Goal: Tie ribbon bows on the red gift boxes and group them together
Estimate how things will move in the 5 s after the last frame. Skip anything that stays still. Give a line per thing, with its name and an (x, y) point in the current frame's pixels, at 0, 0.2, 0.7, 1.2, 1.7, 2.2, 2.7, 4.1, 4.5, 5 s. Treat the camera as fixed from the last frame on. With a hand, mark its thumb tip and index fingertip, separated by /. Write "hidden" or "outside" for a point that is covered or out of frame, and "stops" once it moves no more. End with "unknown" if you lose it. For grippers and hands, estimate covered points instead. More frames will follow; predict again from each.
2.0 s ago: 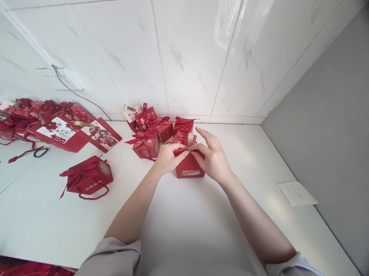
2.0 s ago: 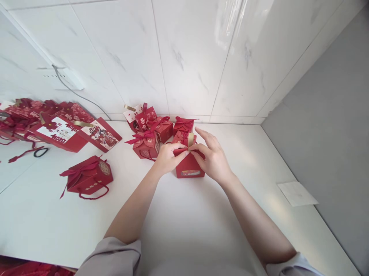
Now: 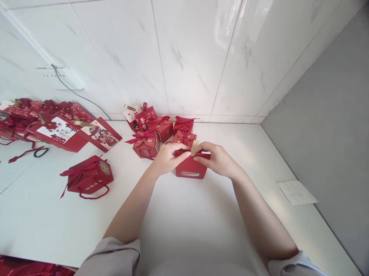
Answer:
left hand: (190, 153)/(191, 153) (190, 157)/(189, 151) (190, 161)/(188, 154) (188, 161)/(187, 156) (189, 161)/(187, 157) (188, 160)/(187, 155) (189, 161)/(188, 154) (189, 155)/(192, 155) stops
right hand: (197, 157)/(196, 155) (198, 154)/(193, 144) (206, 153)/(202, 148) (209, 154)/(210, 155) (208, 155)/(206, 158) (196, 158)/(192, 155) (204, 157)/(198, 157) (201, 157)/(192, 158) stops

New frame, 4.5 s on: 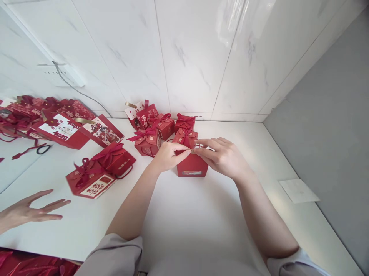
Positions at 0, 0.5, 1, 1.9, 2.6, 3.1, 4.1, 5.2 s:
right hand: (203, 153)/(195, 153) (203, 153)/(197, 155) (202, 153)/(197, 154) (195, 149)/(193, 148) (193, 150)/(196, 150) (195, 152)/(197, 144) (198, 150)/(192, 152) (196, 153)/(195, 154)

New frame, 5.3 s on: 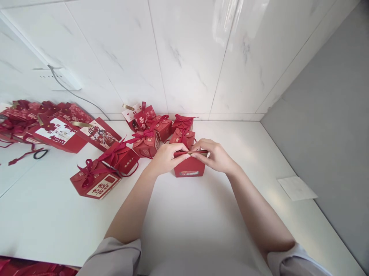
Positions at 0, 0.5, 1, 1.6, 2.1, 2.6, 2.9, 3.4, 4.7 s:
red gift box with gold loop handle: (190, 163) (190, 163) (190, 164) (190, 157) (186, 144) (189, 150) (189, 156) (194, 161) (191, 151)
left hand: (190, 155)/(189, 156) (191, 153)/(194, 150) (191, 154)/(193, 152) (185, 148)/(182, 141) (172, 144)/(174, 136) (180, 151)/(180, 142) (177, 153)/(181, 146) (182, 158)/(184, 148) (178, 156)/(178, 143)
right hand: (195, 155)/(193, 153) (205, 155)/(201, 153) (205, 153)/(202, 154) (202, 162)/(194, 152) (197, 149)/(193, 145) (204, 147)/(198, 145) (204, 140)/(199, 136) (203, 132)/(201, 132) (201, 156)/(199, 147)

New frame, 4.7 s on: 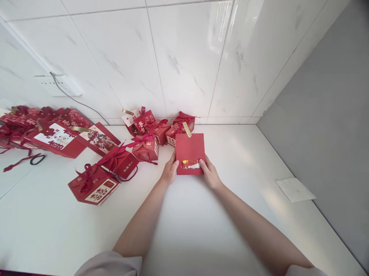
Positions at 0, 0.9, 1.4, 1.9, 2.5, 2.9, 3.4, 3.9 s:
red gift box with gold loop handle: (190, 154) (191, 154) (186, 156) (188, 156) (188, 156) (187, 151) (183, 151) (188, 156)
left hand: (178, 159)/(177, 146) (176, 155)/(179, 150) (174, 167)/(188, 154) (180, 167)/(187, 153) (180, 165)/(184, 151) (176, 159)/(184, 153) (169, 152)/(175, 147) (175, 156)/(179, 147)
right hand: (200, 159)/(197, 150) (193, 176)/(207, 151) (192, 172)/(193, 153) (191, 173)/(195, 151) (191, 173)/(194, 154) (193, 170)/(199, 152) (193, 171)/(198, 154) (203, 159)/(200, 164)

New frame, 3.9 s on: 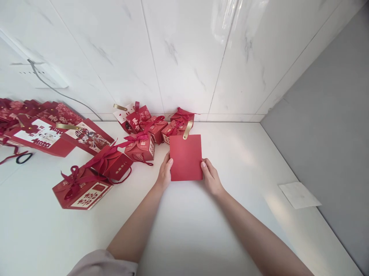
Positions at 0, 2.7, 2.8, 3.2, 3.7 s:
red gift box with gold loop handle: (186, 158) (184, 157) (185, 155) (203, 147) (178, 161)
right hand: (202, 163)/(199, 167) (191, 174)/(186, 178) (195, 169)/(187, 172) (203, 169)/(193, 172) (184, 184)/(181, 191)

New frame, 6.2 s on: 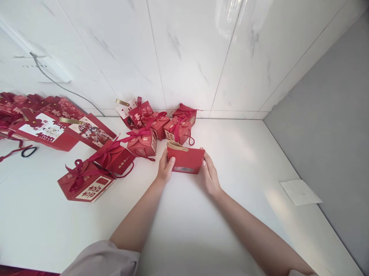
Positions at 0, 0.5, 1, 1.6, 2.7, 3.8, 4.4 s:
red gift box with gold loop handle: (186, 159) (184, 162) (185, 164) (186, 164) (187, 164) (184, 158) (188, 152)
left hand: (173, 157)/(175, 149) (173, 160)/(176, 153) (173, 162)/(177, 159) (173, 161)/(177, 161) (173, 162)/(178, 160) (168, 151)/(174, 146) (182, 160)/(181, 150)
right hand: (203, 162)/(200, 149) (203, 160)/(201, 152) (196, 147)/(199, 148) (205, 152)/(197, 149) (206, 153)/(201, 154) (193, 172)/(192, 169) (195, 167)/(193, 158)

